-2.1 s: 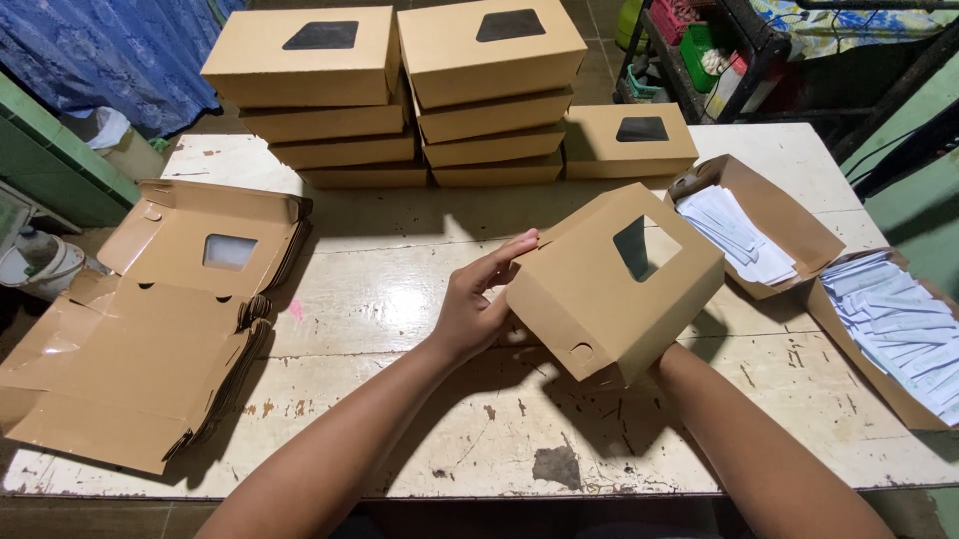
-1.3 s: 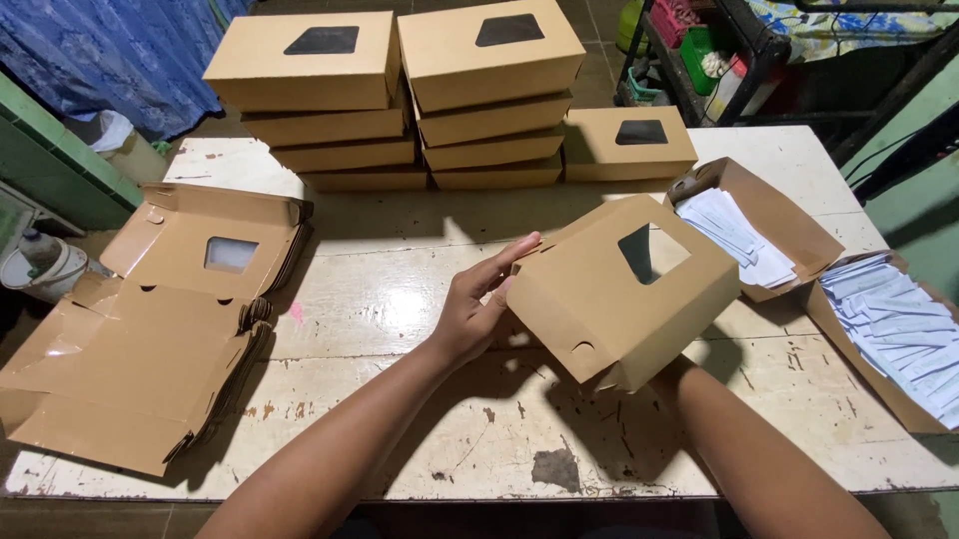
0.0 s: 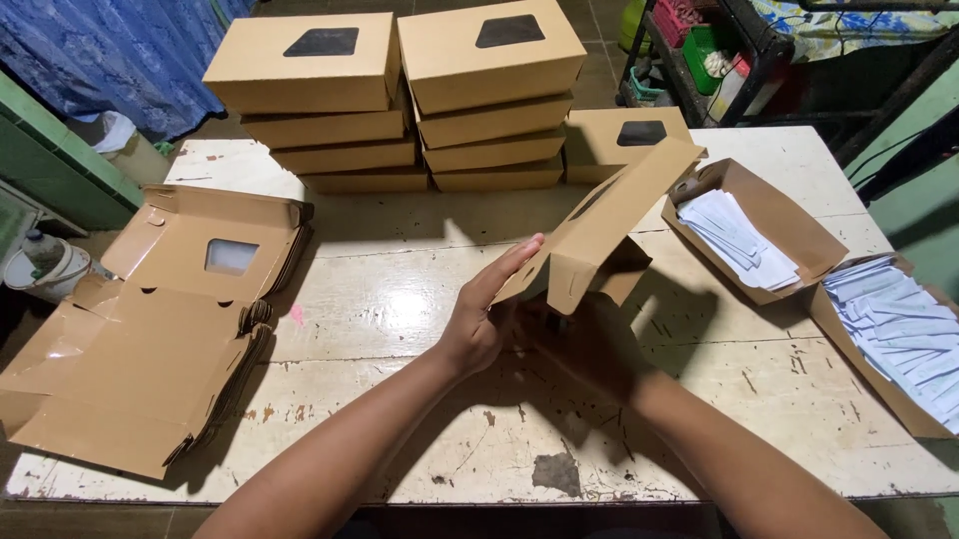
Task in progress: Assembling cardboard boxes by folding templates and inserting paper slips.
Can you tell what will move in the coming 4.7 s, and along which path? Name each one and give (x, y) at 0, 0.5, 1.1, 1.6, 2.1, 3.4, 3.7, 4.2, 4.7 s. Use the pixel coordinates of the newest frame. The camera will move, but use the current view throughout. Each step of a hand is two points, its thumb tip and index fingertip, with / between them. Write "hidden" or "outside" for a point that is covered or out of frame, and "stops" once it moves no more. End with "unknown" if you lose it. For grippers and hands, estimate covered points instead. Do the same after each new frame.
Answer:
brown cardboard box with window lid: (592, 255) (561, 243) (558, 242) (512, 228) (529, 251) (516, 260) (511, 265) (493, 254) (481, 245)
left hand: (511, 290)/(536, 244) (477, 278)/(509, 288) (467, 258)/(496, 223) (432, 242)/(450, 230) (442, 239)/(453, 226) (502, 266)/(426, 239) (519, 281)/(518, 233) (549, 319)/(546, 285) (551, 321)/(536, 301)
right hand: (524, 313)/(526, 308) (540, 354)/(521, 317) (526, 357)/(527, 326) (645, 218)/(637, 222) (633, 230)/(603, 261) (614, 261)/(603, 251) (586, 271)/(576, 261) (578, 283)/(574, 275) (563, 300)/(550, 277)

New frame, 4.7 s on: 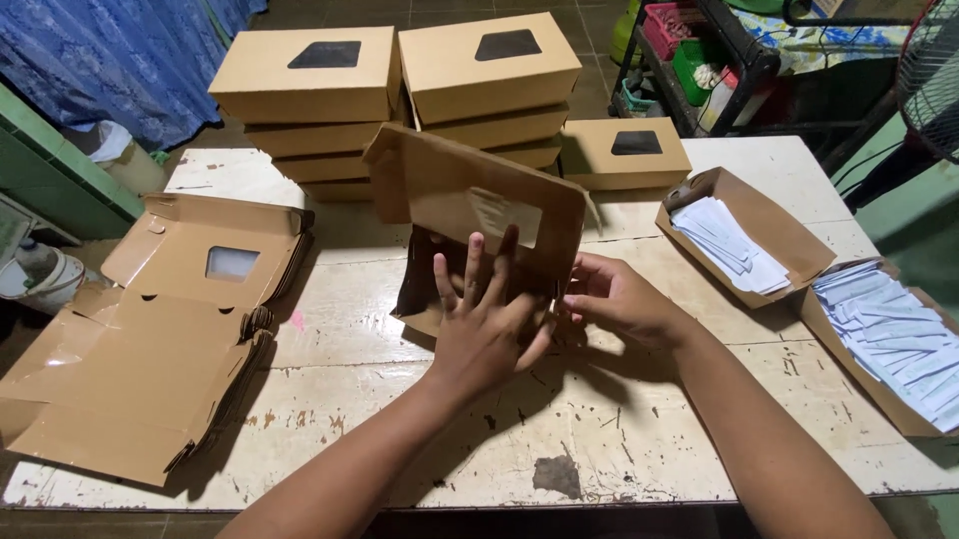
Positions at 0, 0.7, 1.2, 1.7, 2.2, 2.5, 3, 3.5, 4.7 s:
brown cardboard box with window lid: (479, 247) (492, 237) (495, 237) (501, 234) (503, 232) (507, 232) (506, 253) (505, 265) (481, 280)
left hand: (549, 320)/(534, 302) (546, 322)/(536, 313) (548, 323)/(538, 314) (552, 324)/(531, 326) (557, 325)/(532, 329) (560, 328)/(539, 325) (583, 380)/(542, 348) (572, 372)/(546, 367) (570, 366)/(534, 320)
right hand: (560, 301)/(548, 278) (562, 307)/(556, 287) (555, 305)/(559, 291) (562, 306)/(547, 282) (569, 300)/(550, 278) (556, 326)/(554, 288) (577, 278)/(581, 279) (576, 278)/(578, 250) (561, 317)/(574, 309)

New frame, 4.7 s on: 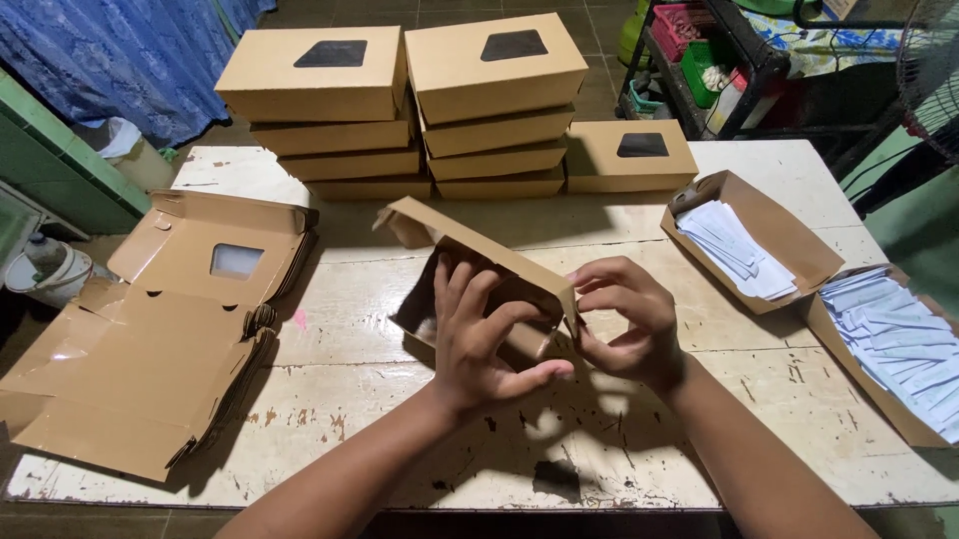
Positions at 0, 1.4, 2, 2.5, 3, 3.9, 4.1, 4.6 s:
left hand: (571, 370)/(536, 323) (525, 319)/(523, 316) (534, 318)/(534, 322) (541, 328)/(544, 306) (551, 331)/(549, 304) (526, 315)/(524, 307) (523, 312)/(522, 314) (523, 312)/(519, 315)
right hand: (562, 321)/(576, 313) (554, 312)/(565, 308) (549, 323)/(564, 305) (557, 313)/(571, 296) (552, 317)/(571, 297) (551, 323)/(561, 304) (546, 324)/(558, 309) (548, 319)/(555, 308)

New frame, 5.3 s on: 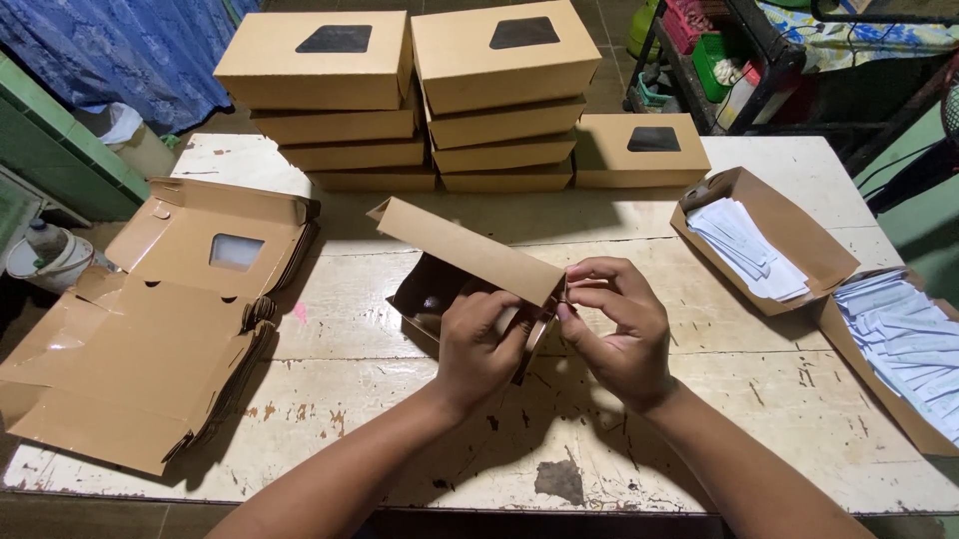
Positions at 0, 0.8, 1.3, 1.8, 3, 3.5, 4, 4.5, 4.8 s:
brown cardboard box with window lid: (472, 280) (468, 284) (462, 290) (466, 292) (587, 283) (594, 292) (598, 284) stops
left hand: (528, 309)/(527, 313) (550, 321)/(551, 310) (537, 309)/(540, 309) (564, 340)/(563, 308) (490, 267)/(481, 244) (503, 282)/(490, 263) (507, 279)/(497, 264) (505, 282)/(500, 272) (505, 274)/(500, 269)
right hand: (559, 303)/(563, 297) (568, 292)/(571, 287) (561, 299)/(563, 293) (571, 300)/(575, 292) (710, 221)/(723, 222) (702, 199)/(698, 199) (516, 285)/(543, 296) (530, 275)/(534, 275) (533, 269)/(532, 272)

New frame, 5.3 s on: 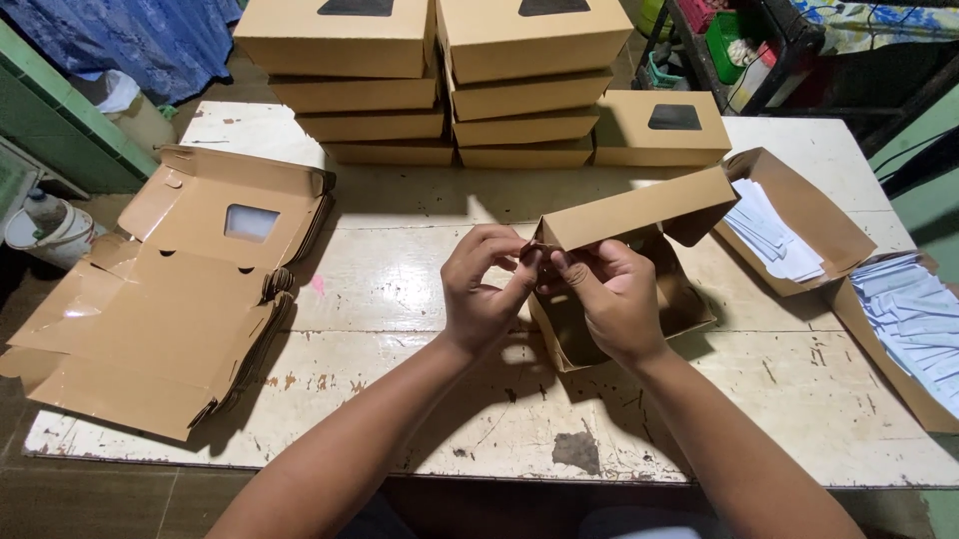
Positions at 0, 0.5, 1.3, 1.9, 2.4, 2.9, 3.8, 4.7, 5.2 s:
brown cardboard box with window lid: (629, 258) (631, 256) (640, 264) (639, 250) (560, 221) (572, 237) (573, 258) (532, 271) (540, 274)
left hand: (538, 252)/(531, 249) (538, 254)/(531, 250) (551, 259)/(548, 244) (560, 289)/(561, 225) (483, 208)/(492, 191) (507, 244)/(511, 192) (525, 241)/(509, 236) (499, 251)/(491, 233) (513, 248)/(504, 234)
right hand: (549, 256)/(546, 252) (558, 255)/(553, 255) (555, 246)/(548, 248) (564, 253)/(576, 265) (681, 184)/(683, 153) (624, 253)/(611, 223) (725, 171)/(738, 121) (800, 258)/(831, 253) (839, 249)/(807, 259)

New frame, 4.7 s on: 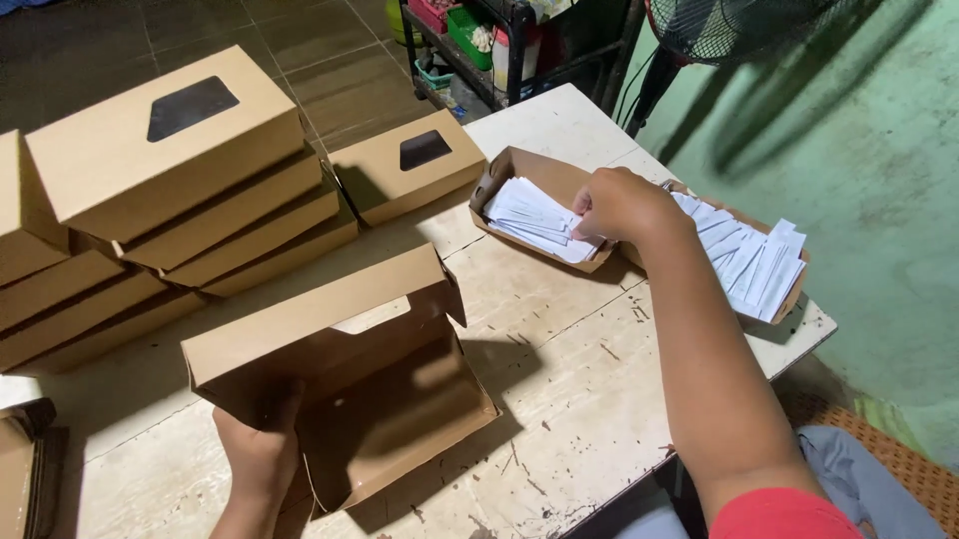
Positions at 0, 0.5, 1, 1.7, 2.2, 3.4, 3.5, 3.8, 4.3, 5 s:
brown cardboard box with window lid: (352, 374) (357, 380) (359, 375) (385, 369) (376, 356) (376, 341) (376, 341) (377, 357) (352, 361) (342, 358)
white paper sheet: (539, 222) (544, 220) (544, 201) (513, 150) (368, 435) (401, 400) stops
left hand: (299, 380)/(285, 360) (307, 374)/(295, 358) (303, 375)/(297, 361) (321, 373)/(306, 358) (308, 371)/(297, 377) (300, 384)/(299, 366) (305, 377)/(295, 386) (326, 372)/(312, 363) (312, 372)/(300, 354) (304, 372)/(294, 357)
right hand: (582, 236)/(598, 226) (603, 218)/(586, 235) (596, 192)/(594, 202) (546, 184)/(529, 173) (420, 441)/(393, 431) (320, 501)/(366, 480) (316, 520)/(368, 479) (386, 501)/(429, 471) (785, 263)/(739, 251) (780, 265)/(745, 267)

